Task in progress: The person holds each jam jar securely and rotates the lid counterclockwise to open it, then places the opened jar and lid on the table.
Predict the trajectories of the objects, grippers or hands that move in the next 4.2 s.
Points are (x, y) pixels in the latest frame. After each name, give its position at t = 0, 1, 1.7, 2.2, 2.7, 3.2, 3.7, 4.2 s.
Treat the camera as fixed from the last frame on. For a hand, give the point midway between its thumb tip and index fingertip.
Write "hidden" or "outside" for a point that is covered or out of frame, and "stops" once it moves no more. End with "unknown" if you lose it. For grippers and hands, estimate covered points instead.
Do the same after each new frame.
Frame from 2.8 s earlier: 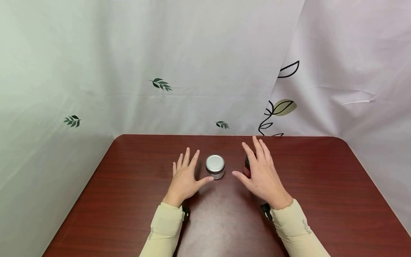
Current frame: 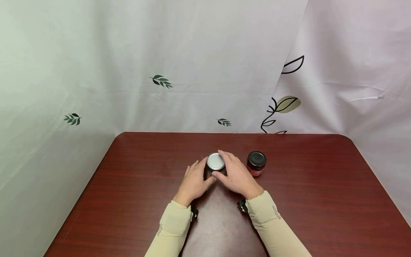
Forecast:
glass jar of dark jam: (216, 168) (215, 169) (215, 167) (215, 164) (214, 162) (213, 161) stops
left hand: (208, 168) (208, 167) (209, 164) (209, 161) stops
right hand: (213, 163) (213, 163) (215, 159) (216, 157) (215, 155) (214, 154) (213, 154) (211, 155)

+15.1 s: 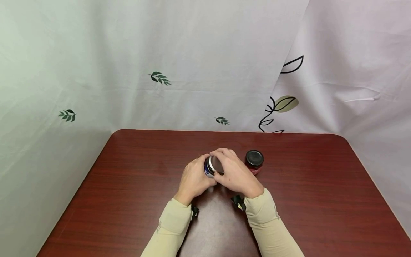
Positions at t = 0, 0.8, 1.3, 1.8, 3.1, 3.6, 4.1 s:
left hand: (210, 167) (210, 166) (210, 165) (209, 165) (206, 165) (205, 164) (203, 163)

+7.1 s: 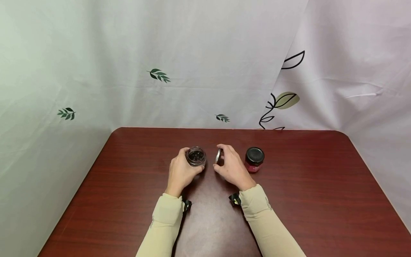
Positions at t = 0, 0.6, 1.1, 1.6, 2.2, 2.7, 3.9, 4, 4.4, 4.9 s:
silver jar lid: (219, 157) (218, 159) (217, 160) (216, 163) (215, 164) stops
right hand: (213, 156) (213, 159) (213, 159) (213, 160) (214, 162) (213, 164) (214, 165) (215, 166) (216, 163) (216, 160)

